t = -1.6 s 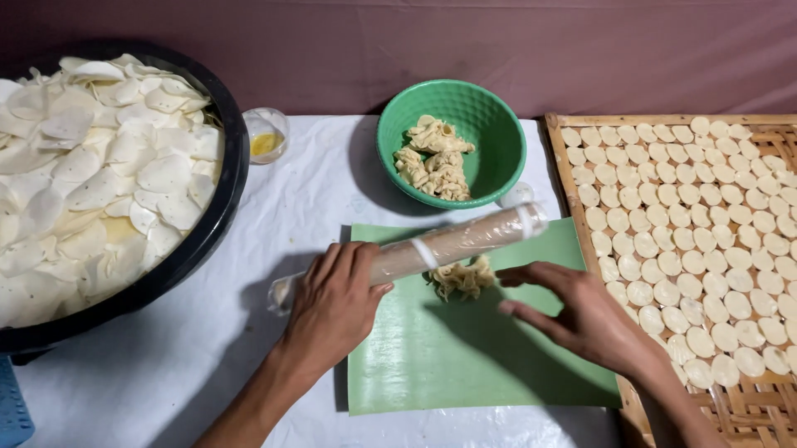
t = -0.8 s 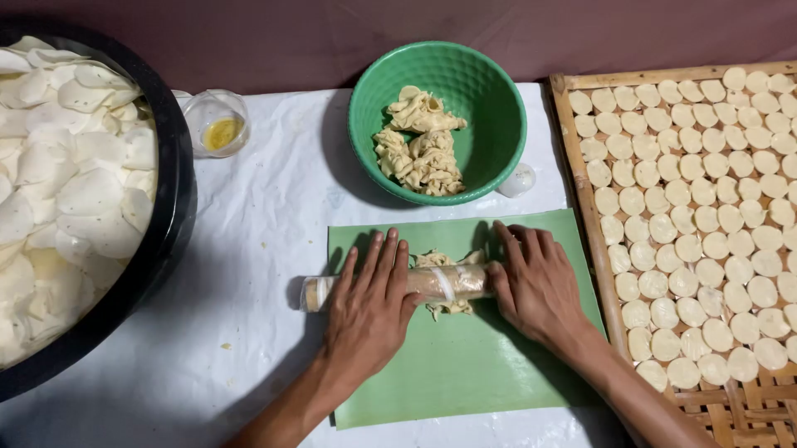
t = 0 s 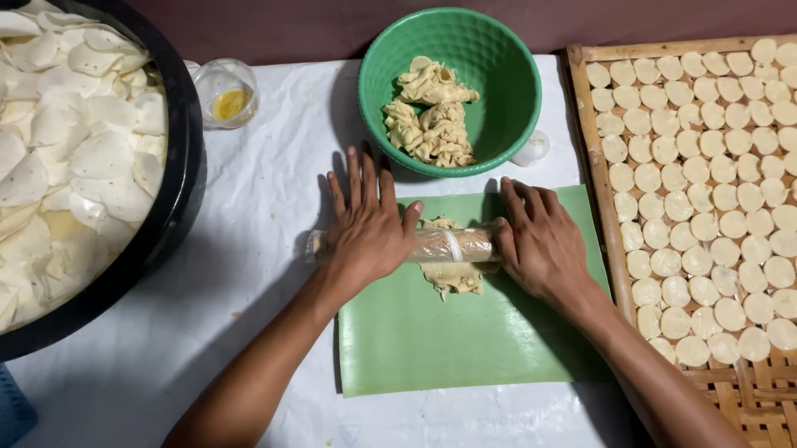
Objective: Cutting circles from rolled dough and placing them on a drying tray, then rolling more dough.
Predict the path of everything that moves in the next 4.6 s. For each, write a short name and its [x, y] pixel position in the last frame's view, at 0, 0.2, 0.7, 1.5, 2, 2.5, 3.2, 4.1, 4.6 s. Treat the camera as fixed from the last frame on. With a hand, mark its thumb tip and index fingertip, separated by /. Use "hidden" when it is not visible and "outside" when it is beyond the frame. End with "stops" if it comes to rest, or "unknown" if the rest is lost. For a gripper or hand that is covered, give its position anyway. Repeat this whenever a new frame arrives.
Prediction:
plastic-wrapped wooden rolling pin: [436, 245] [435, 242] [434, 249] [432, 265] [426, 281] [439, 296] [440, 276] [382, 282] [410, 269]
green rolling mat: [471, 291] [471, 291] [471, 291] [471, 291] [471, 291] [471, 291] [471, 291] [432, 316] [392, 324]
left hand: [418, 202]/[382, 170] [410, 206]/[389, 172] [420, 218]/[380, 172] [412, 245]/[378, 216] [410, 263]/[386, 216] [422, 304]/[394, 253] [436, 274]/[393, 217] [345, 309]/[342, 264] [392, 248]/[355, 213]
right hand: [502, 217]/[506, 176] [487, 205]/[499, 179] [484, 209]/[502, 162] [470, 200]/[495, 205] [474, 241]/[496, 196] [483, 287]/[512, 238] [490, 257]/[514, 206] [560, 362]/[578, 353] [466, 209]/[480, 210]

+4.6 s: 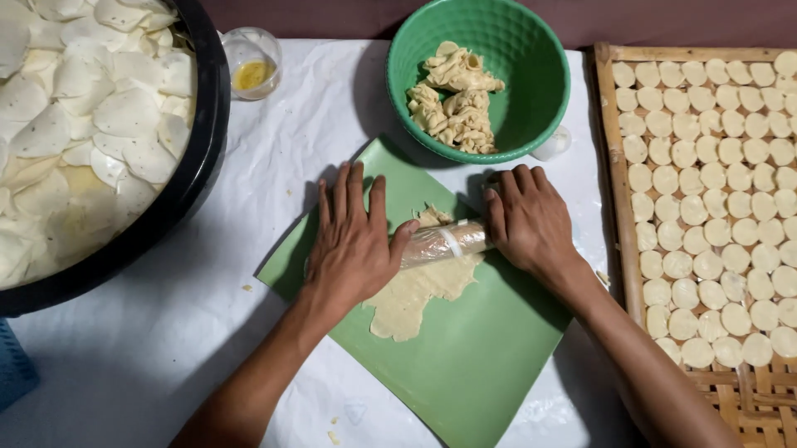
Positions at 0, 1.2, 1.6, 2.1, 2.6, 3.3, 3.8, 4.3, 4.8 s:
plastic-wrapped wooden rolling pin: [430, 245] [454, 292] [444, 300] [423, 304] [427, 237] [429, 221] [440, 278] [434, 271] [442, 292]
green rolling mat: [423, 292] [423, 292] [419, 293] [372, 312] stops
left hand: [415, 222]/[379, 185] [451, 325]/[417, 267] [399, 327]/[410, 284] [393, 336]/[393, 280] [417, 203]/[383, 154] [423, 173]/[379, 131] [433, 301]/[399, 245] [390, 300]/[379, 260] [394, 289]/[371, 241]
right hand: [489, 190]/[501, 193] [522, 304]/[532, 249] [556, 331]/[571, 311] [462, 343]/[477, 285] [452, 191]/[470, 166] [460, 171]/[483, 158] [474, 292]/[495, 243] [431, 204]/[456, 210] [432, 263]/[447, 208]

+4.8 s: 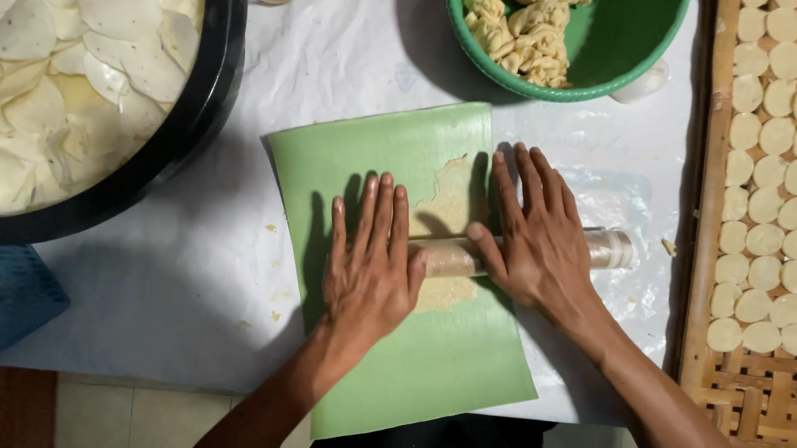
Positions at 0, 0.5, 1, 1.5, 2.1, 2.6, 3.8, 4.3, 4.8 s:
plastic-wrapped wooden rolling pin: [479, 255] [479, 254] [479, 282] [455, 258] [479, 340] [395, 192] [347, 130] stops
green rolling mat: [398, 265] [398, 265] [398, 265] [398, 265] [398, 265] [434, 267] [542, 260] stops
small white round cutter: [644, 82] [644, 82] [644, 82] [644, 82] [644, 82] [644, 82] [499, 182] [497, 175] [518, 220]
left hand: [425, 247]/[404, 190] [446, 277]/[401, 204] [386, 324]/[411, 276] [404, 244]/[372, 186] [418, 374]/[411, 325] [324, 304]/[286, 265] [421, 217]/[396, 187] [415, 212]/[397, 191] [415, 210]/[398, 190]
right hand: [473, 223]/[500, 157] [470, 231]/[507, 157] [475, 303]/[507, 230] [449, 194]/[480, 147] [519, 389]/[520, 325] [593, 327]/[607, 303] [479, 202]/[507, 157] [484, 184]/[511, 161] [513, 232]/[535, 212]

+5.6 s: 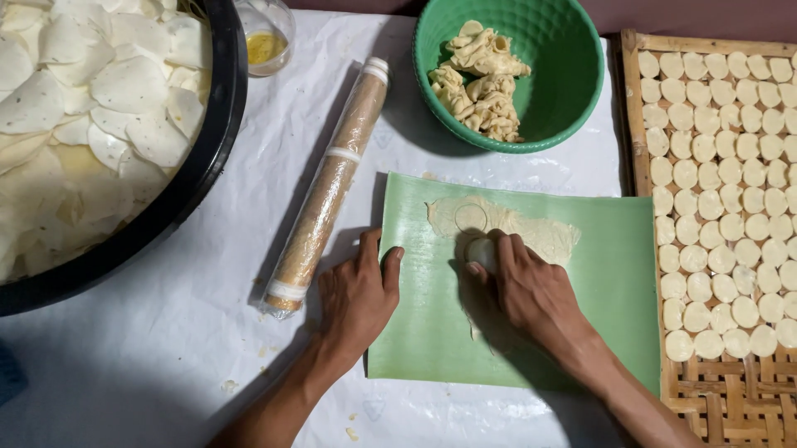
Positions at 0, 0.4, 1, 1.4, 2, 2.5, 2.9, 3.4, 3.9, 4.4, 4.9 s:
small white round cutter: [482, 253] [480, 289] [518, 293] [500, 321] [497, 324] [515, 287] [512, 286] [515, 254] [509, 253] [558, 248] [548, 241]
right hand: [484, 269]/[494, 242] [467, 297]/[500, 277] [506, 303]/[533, 287] [488, 331]/[526, 314] [489, 333]/[522, 311] [504, 293]/[536, 281] [507, 294]/[535, 273] [543, 271]/[530, 240] [535, 272]/[526, 239] [557, 261]/[571, 235] [546, 256]/[560, 230]

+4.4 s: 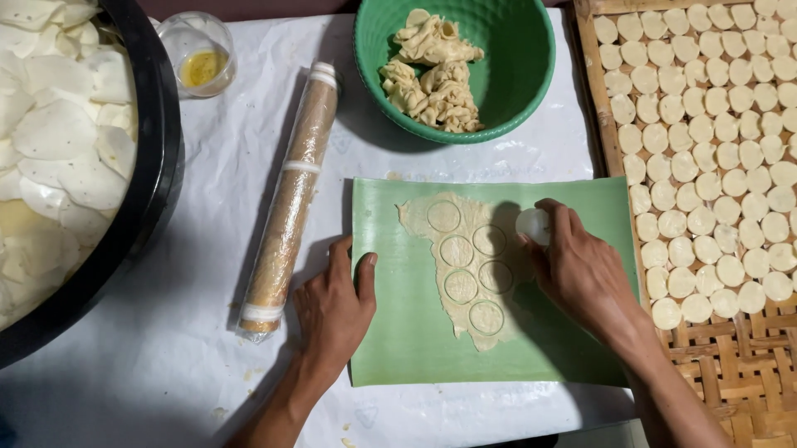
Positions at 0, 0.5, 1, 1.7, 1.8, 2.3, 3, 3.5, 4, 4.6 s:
green rolling mat: [493, 281] [493, 281] [493, 281] [493, 281] [493, 281] [493, 281] [537, 277] [611, 240] [655, 173] [652, 198]
small white round cutter: [533, 227] [523, 219] [521, 218] [518, 252] [516, 254] [561, 169] [570, 132] hidden hidden hidden
dough circle: hidden hidden hidden [522, 228] [522, 228] [522, 228] [522, 228] [522, 228] [522, 228] [573, 251]
left hand: [374, 258]/[354, 242] [373, 257]/[353, 242] [367, 257]/[352, 243] [366, 258]/[352, 245] [365, 258]/[352, 245] [371, 265]/[354, 250] [392, 309]/[403, 266] [514, 122]/[542, 116] [584, 259]/[609, 229] [567, 271]/[587, 257]
right hand: [532, 240]/[544, 211] [521, 236]/[534, 207] [507, 225]/[536, 209] [506, 263]/[533, 240] [508, 265]/[534, 242] [544, 184]/[570, 155] [683, 220]/[687, 198] [735, 255]/[701, 277] [756, 271]/[757, 265] [683, 256]/[690, 250]

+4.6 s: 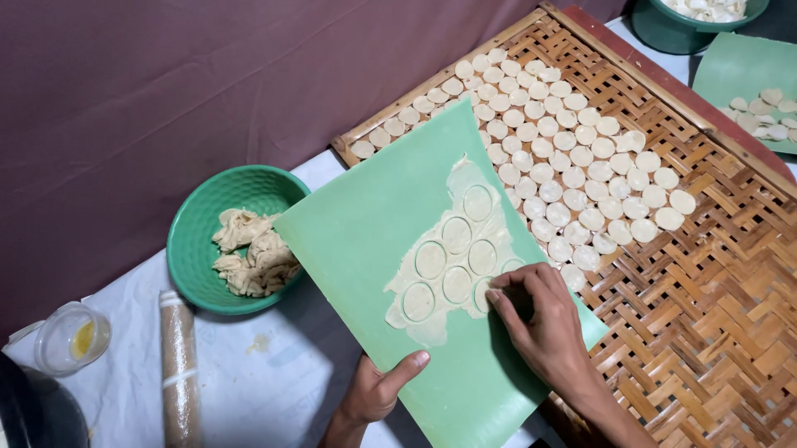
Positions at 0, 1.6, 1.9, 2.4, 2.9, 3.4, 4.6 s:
green rolling mat: [442, 268] [413, 257] [404, 245] [416, 247] [419, 240] [419, 249] [437, 246]
dough circle: [487, 294] [516, 56] [505, 43] stops
dough circle: [482, 256] [482, 256] [482, 256] [439, 198] [452, 189] [513, 81] [519, 46]
dough circle: [456, 234] [456, 234] [456, 234] [456, 234] [456, 234] [456, 234] [429, 158]
left hand: [418, 362]/[428, 339] [393, 338]/[378, 291] [396, 315]/[394, 279] [406, 317]/[404, 282] [408, 312]/[405, 275] [405, 326]/[393, 287] [422, 315]/[418, 280]
right hand: [492, 297]/[497, 287] [516, 51]/[525, 35] [451, 184]/[441, 172] [450, 211]/[450, 202] [456, 209]/[452, 200] [514, 83]/[515, 82] [447, 201]/[437, 189]

